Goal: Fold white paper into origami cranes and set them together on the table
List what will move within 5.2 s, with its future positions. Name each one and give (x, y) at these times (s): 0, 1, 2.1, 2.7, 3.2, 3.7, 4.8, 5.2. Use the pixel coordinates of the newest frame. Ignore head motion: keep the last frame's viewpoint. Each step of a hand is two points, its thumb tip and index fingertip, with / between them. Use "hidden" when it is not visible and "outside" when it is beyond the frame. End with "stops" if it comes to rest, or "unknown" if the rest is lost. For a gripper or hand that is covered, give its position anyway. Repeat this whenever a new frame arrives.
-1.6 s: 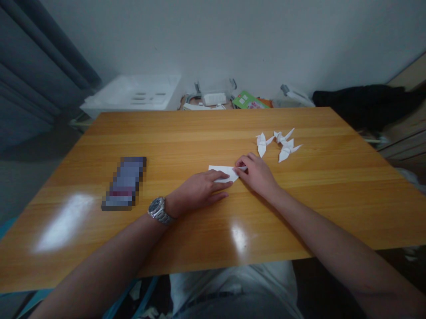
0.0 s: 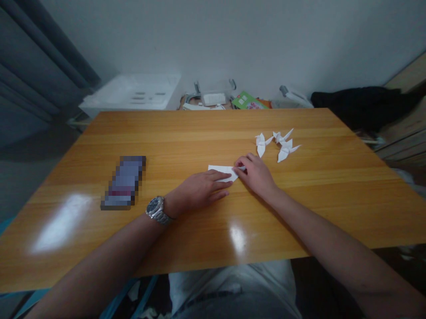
right hand: (234, 168)/(237, 168) (236, 186)/(225, 175) (245, 168)/(240, 157) (237, 186)/(228, 169) (238, 188)/(228, 172) (240, 173)/(238, 157) (227, 181)/(223, 162) (228, 180)/(223, 161)

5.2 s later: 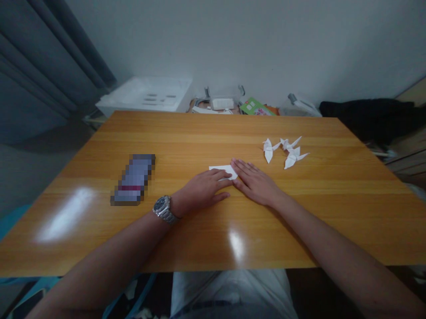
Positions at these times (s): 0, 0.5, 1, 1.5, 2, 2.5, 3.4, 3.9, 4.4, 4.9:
partly folded white paper: (227, 172) (227, 171) (221, 169) (221, 168) (223, 168) (230, 167) (233, 172) (234, 177) (234, 178) (230, 176)
left hand: (230, 195)/(236, 183) (231, 191)/(235, 179) (225, 180)/(224, 178) (225, 180)/(224, 178) (226, 180)/(222, 181) (227, 172)/(224, 172) (222, 169)/(215, 162) (222, 175)/(222, 170) (228, 188)/(231, 178) (226, 185)/(228, 176)
right hand: (234, 183)/(229, 164) (243, 179)/(235, 174) (240, 183)/(234, 182) (242, 179)/(237, 179) (241, 183)/(237, 184) (239, 181)/(235, 168) (241, 176)/(238, 176) (242, 177)/(236, 170) (242, 177)/(235, 172) (241, 186)/(236, 180)

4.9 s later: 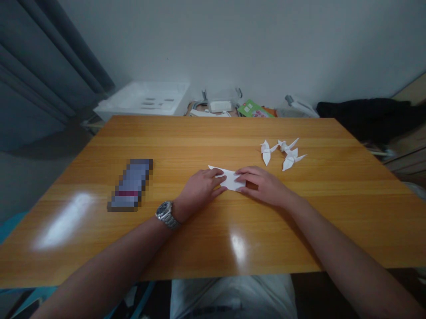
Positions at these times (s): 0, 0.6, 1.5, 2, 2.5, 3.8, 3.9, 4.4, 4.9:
left hand: (225, 188)/(226, 179) (225, 188)/(226, 179) (229, 198)/(235, 189) (231, 201)/(239, 187) (228, 202)/(237, 189) (228, 206)/(238, 188) (229, 207)/(238, 188) (229, 206)/(238, 190) (228, 200)/(235, 186)
right hand: (240, 189)/(235, 183) (243, 190)/(238, 186) (241, 178)/(243, 177) (245, 177)/(245, 177) (240, 174)/(242, 176) stops

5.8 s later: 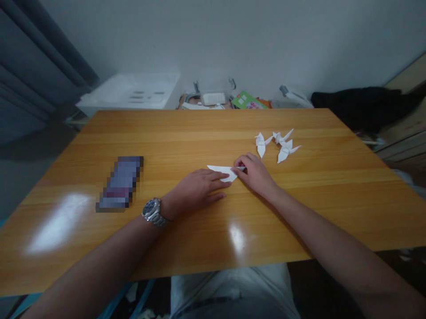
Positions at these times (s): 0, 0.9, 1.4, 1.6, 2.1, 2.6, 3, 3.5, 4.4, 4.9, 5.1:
partly folded white paper: (226, 173) (221, 168) (221, 167) (219, 167) (219, 168) (220, 168) (221, 167) (213, 162) (218, 174) stops
left hand: (225, 196)/(231, 185) (221, 190)/(226, 178) (221, 191)/(226, 178) (221, 191)/(227, 178) (220, 194)/(225, 181) (220, 193)/(226, 180) (223, 193)/(228, 177) (218, 181)/(220, 166) (215, 183)/(219, 172) stops
right hand: (233, 168)/(236, 169) (239, 173)/(231, 165) (248, 162)/(241, 155) (237, 176)/(228, 165) (234, 189)/(224, 175) (241, 167)/(235, 158) (241, 167)/(236, 158) (232, 191)/(224, 176) (233, 181)/(225, 176) stops

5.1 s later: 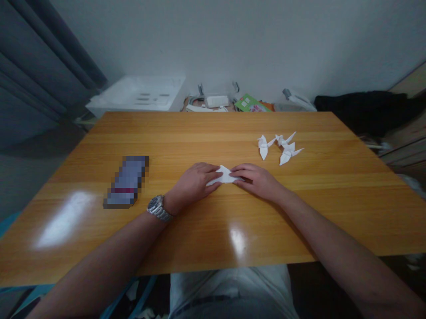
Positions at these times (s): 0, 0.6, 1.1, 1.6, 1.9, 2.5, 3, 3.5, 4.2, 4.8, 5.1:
partly folded white paper: (224, 175) (225, 175) (225, 175) (226, 175) (227, 176) (226, 172) (226, 170) (227, 170) (225, 177) (223, 182) (224, 185)
left hand: (220, 183)/(222, 175) (220, 182)/(222, 175) (221, 182)/(223, 176) (224, 181)/(224, 177) (225, 181)/(226, 174) (221, 176)/(219, 176) (218, 174)/(216, 173) (221, 174)/(219, 174) (225, 176)/(220, 176) (223, 176)/(221, 181) (220, 176)/(222, 179)
right hand: (235, 182)/(228, 178) (235, 182)/(228, 177) (235, 178)/(230, 179) (235, 175)/(232, 177) (235, 176)/(233, 178) (235, 178)/(229, 166) (234, 182)/(226, 175) (231, 180)/(226, 177) (228, 184)/(227, 184) stops

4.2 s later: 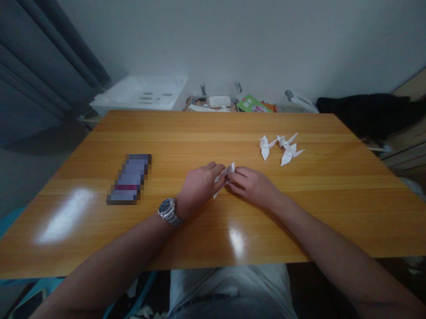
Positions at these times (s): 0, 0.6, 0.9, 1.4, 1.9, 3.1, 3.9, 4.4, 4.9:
partly folded white paper: (226, 176) (224, 181) (225, 184) (227, 182) (227, 181) (225, 178) (228, 182) (228, 182) (228, 187)
left hand: (227, 176)/(222, 175) (224, 176)/(222, 180) (221, 175)/(223, 178) (222, 176)/(226, 179) (225, 174)/(228, 177) (225, 170)/(221, 162) (227, 168)/(223, 172) (221, 163)/(221, 173) (230, 176)/(228, 178)
right hand: (229, 184)/(228, 184) (230, 185)/(228, 182) (232, 184)/(231, 183) (237, 179)/(234, 182) (239, 179)/(235, 180) (237, 174)/(235, 164) (236, 175)/(234, 174) (236, 174)/(234, 175) (233, 178)/(232, 181)

